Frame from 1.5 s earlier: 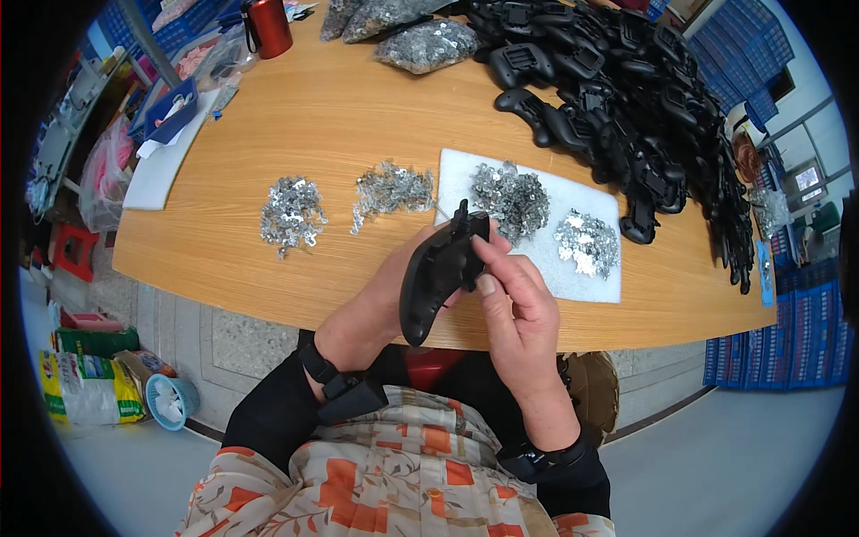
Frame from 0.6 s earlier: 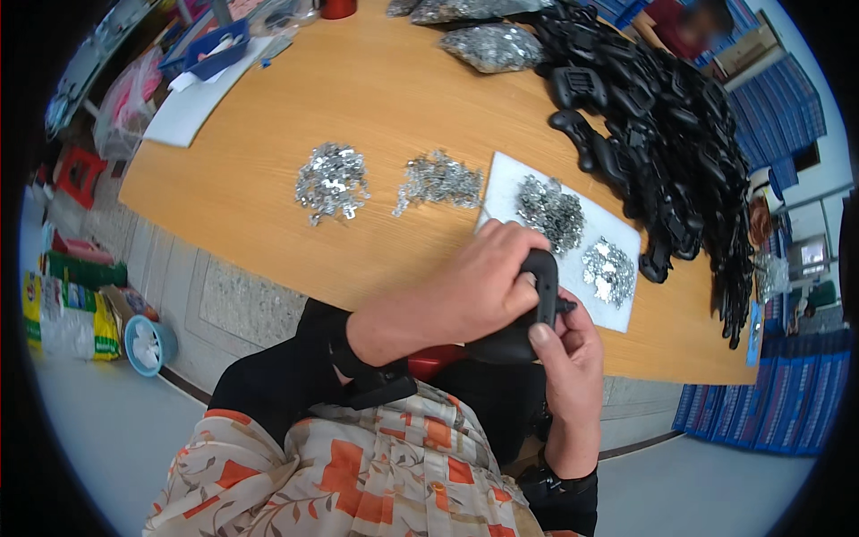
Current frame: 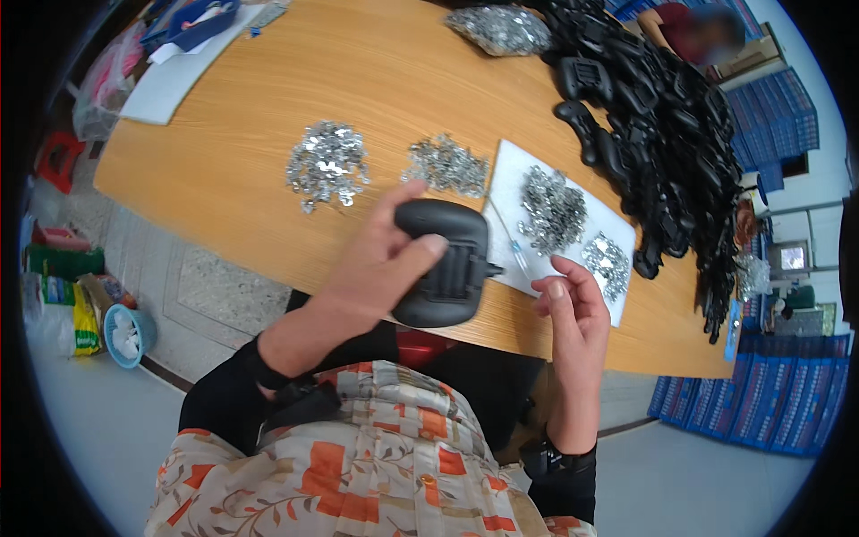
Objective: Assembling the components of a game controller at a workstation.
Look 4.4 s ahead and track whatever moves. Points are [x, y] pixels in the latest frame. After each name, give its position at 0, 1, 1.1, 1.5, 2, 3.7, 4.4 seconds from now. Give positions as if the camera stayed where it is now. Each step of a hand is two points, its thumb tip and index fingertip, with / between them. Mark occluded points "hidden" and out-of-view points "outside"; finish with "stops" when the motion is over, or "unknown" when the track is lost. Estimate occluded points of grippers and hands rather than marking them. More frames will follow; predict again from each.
black game controller shell: [443, 263] [429, 265] [427, 265] [426, 269] [427, 265] [511, 288] [500, 287]
small blue-handled screwdriver: [511, 243] [522, 231] [520, 217] [513, 192] stops
small metal battery contact: hidden hidden hidden hidden [553, 261] [537, 279] [542, 274]
left hand: [438, 244]/[435, 195] [418, 248]/[423, 201] [418, 248]/[423, 202] [417, 250]/[426, 213] [421, 242]/[430, 208] [523, 279]/[522, 280] [494, 266]/[519, 233]
right hand: [549, 285]/[550, 261] [520, 264]/[533, 256] [515, 248]/[528, 238] [567, 254]/[574, 251] [553, 268]/[560, 258] [543, 291]/[550, 280] [543, 284]/[545, 279]

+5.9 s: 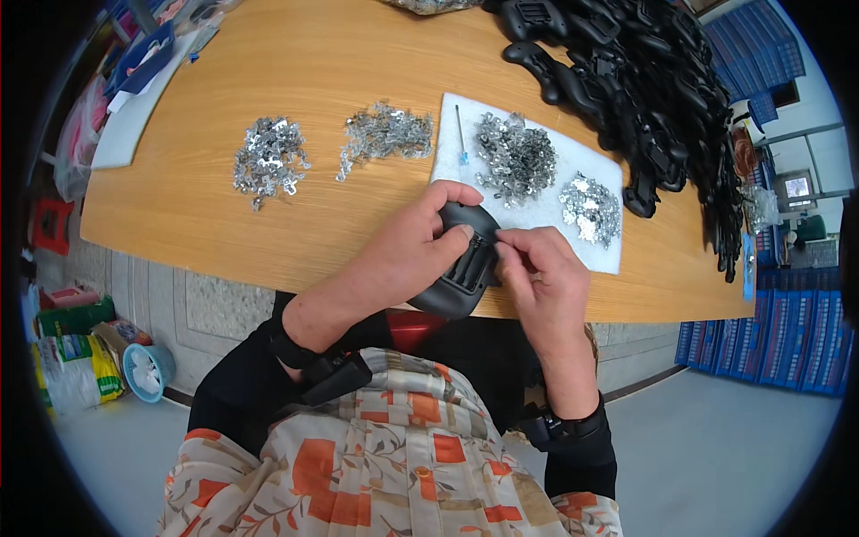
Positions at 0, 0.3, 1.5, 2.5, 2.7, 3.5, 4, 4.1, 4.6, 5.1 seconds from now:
black game controller shell: [463, 262] [460, 262] [487, 271] [443, 244] [439, 244] [428, 223] [428, 228] [433, 227] [493, 268] [378, 268]
left hand: [467, 232]/[474, 202] [461, 228]/[473, 203] [467, 248]/[482, 207] [468, 227]/[485, 202] [465, 231]/[485, 199] [464, 235]/[489, 184] [478, 266]/[490, 189] [476, 250]/[489, 184] [498, 256]/[504, 196] [381, 217]/[386, 207]
right hand: [505, 250]/[505, 235] [491, 253]/[491, 243] [520, 246]/[507, 226] [471, 217]/[471, 216] [471, 217]/[468, 217] [498, 252]/[507, 227] [466, 265]/[476, 227] [468, 273]/[483, 227] [540, 276]/[528, 261] [437, 185]/[437, 177]

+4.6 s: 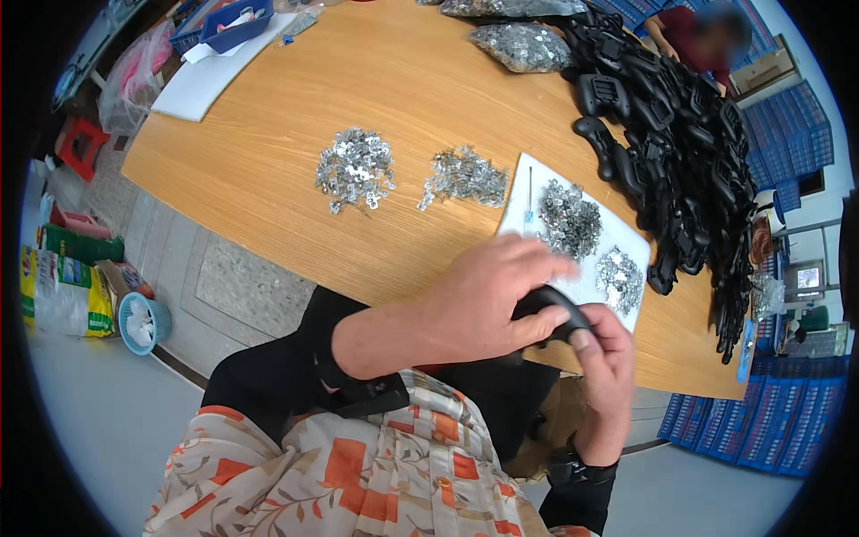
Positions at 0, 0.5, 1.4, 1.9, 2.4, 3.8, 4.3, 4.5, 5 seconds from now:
black game controller shell: [544, 315] [440, 295] [441, 296] [440, 295] [432, 304] [430, 302] [445, 293] stops
small metal battery contact: hidden hidden hidden hidden hidden [467, 232] [473, 223] [471, 223] [468, 273]
left hand: [553, 307]/[567, 259] [456, 252]/[458, 242] [448, 247]/[461, 246] [443, 234]/[459, 234] [442, 246]/[456, 251] [458, 226]/[454, 249] [461, 221]/[451, 227] stops
right hand: [578, 329]/[570, 315] [508, 235]/[509, 228] [424, 169]/[429, 168] [427, 172]/[431, 172] [470, 207]/[466, 197] [480, 234]/[478, 225] [485, 224]/[477, 224] [482, 224]/[476, 225] [482, 274]/[484, 271]

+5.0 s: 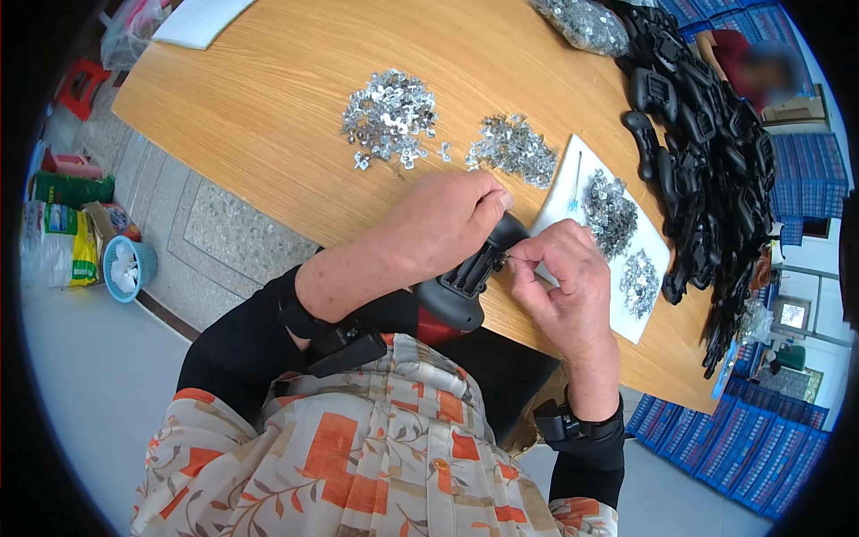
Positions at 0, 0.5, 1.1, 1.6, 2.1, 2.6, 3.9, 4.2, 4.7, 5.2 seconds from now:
black game controller shell: [470, 273] [472, 269] [475, 269] [475, 261] [463, 270] [459, 278] [465, 275] [471, 265] [476, 265] [486, 279]
small metal battery contact: hidden hidden hidden hidden hidden [519, 215] [535, 225] [512, 241] hidden hidden
left hand: [506, 199]/[490, 203] [506, 199]/[487, 201] [504, 194]/[492, 196] [501, 187]/[493, 189] [501, 202]/[497, 207] [507, 220]/[506, 219] [509, 210]/[501, 207] [502, 196]/[495, 195] [504, 194]/[492, 194] [515, 208]/[519, 211]
right hand: [519, 261]/[524, 260] [509, 262]/[516, 257] [518, 282]/[517, 233] [543, 258]/[545, 234] [542, 224]/[546, 211] [531, 226]/[532, 209] [543, 230]/[544, 231] [516, 247]/[525, 247] [508, 252]/[510, 238] [561, 238]/[570, 213]

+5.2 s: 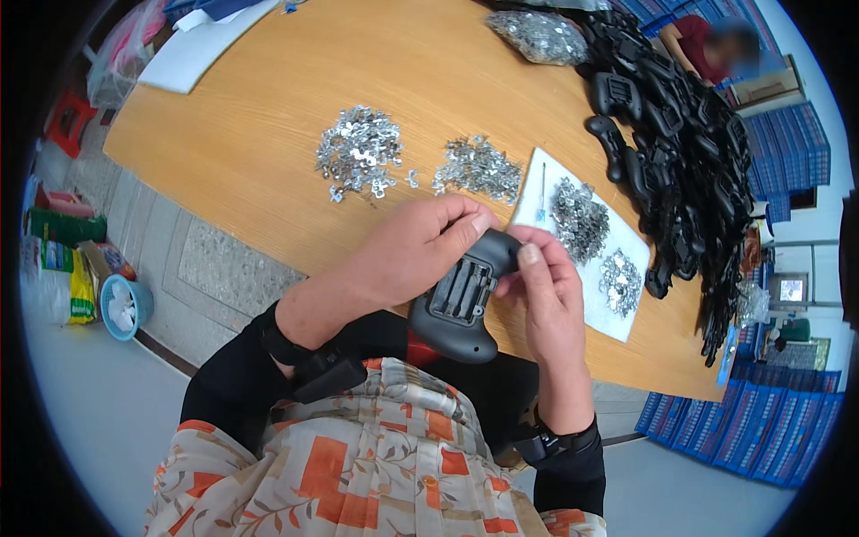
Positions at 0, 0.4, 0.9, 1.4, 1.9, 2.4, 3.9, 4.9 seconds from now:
black game controller shell: [462, 293] [478, 305] [453, 259] [452, 265] [448, 247] [494, 262] [479, 266] [479, 269]
left hand: [481, 223]/[487, 225] [475, 280]/[503, 234] [463, 241]/[499, 230] [483, 245]/[493, 246] [460, 206]/[508, 236] [479, 229]/[484, 199] [470, 239]/[487, 205] [470, 245]/[486, 212]
right hand: [528, 246]/[536, 222] [519, 256]/[513, 246] [516, 251]/[510, 233] [491, 240]/[481, 238] [531, 255]/[513, 240] [510, 304]/[507, 269] [576, 279]/[579, 270] [611, 279]/[616, 270]

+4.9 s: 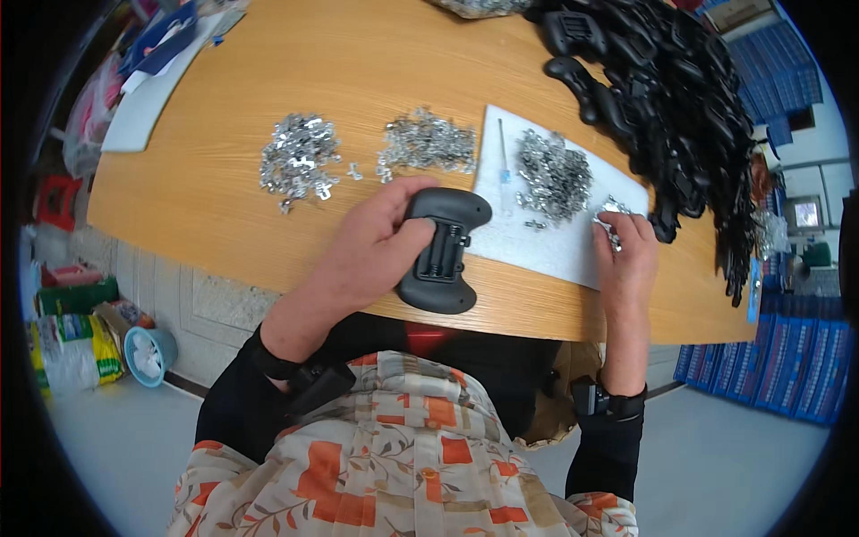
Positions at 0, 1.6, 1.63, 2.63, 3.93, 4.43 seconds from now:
black game controller shell: [442, 250] [373, 278] [372, 279] [416, 267] [419, 260] [440, 267]
small metal battery contact: [597, 220] [383, 195] [382, 201] [428, 231] hidden hidden
left hand: [424, 227]/[438, 187] [365, 228]/[376, 218] [368, 223]/[380, 215] [402, 206]/[419, 195] [393, 207]/[421, 191] [425, 254]/[432, 199]
right hand: [603, 229]/[606, 218] [399, 191]/[395, 176] [400, 199]/[395, 182] [438, 235]/[444, 233] [474, 233]/[481, 196] [477, 233]/[471, 219]

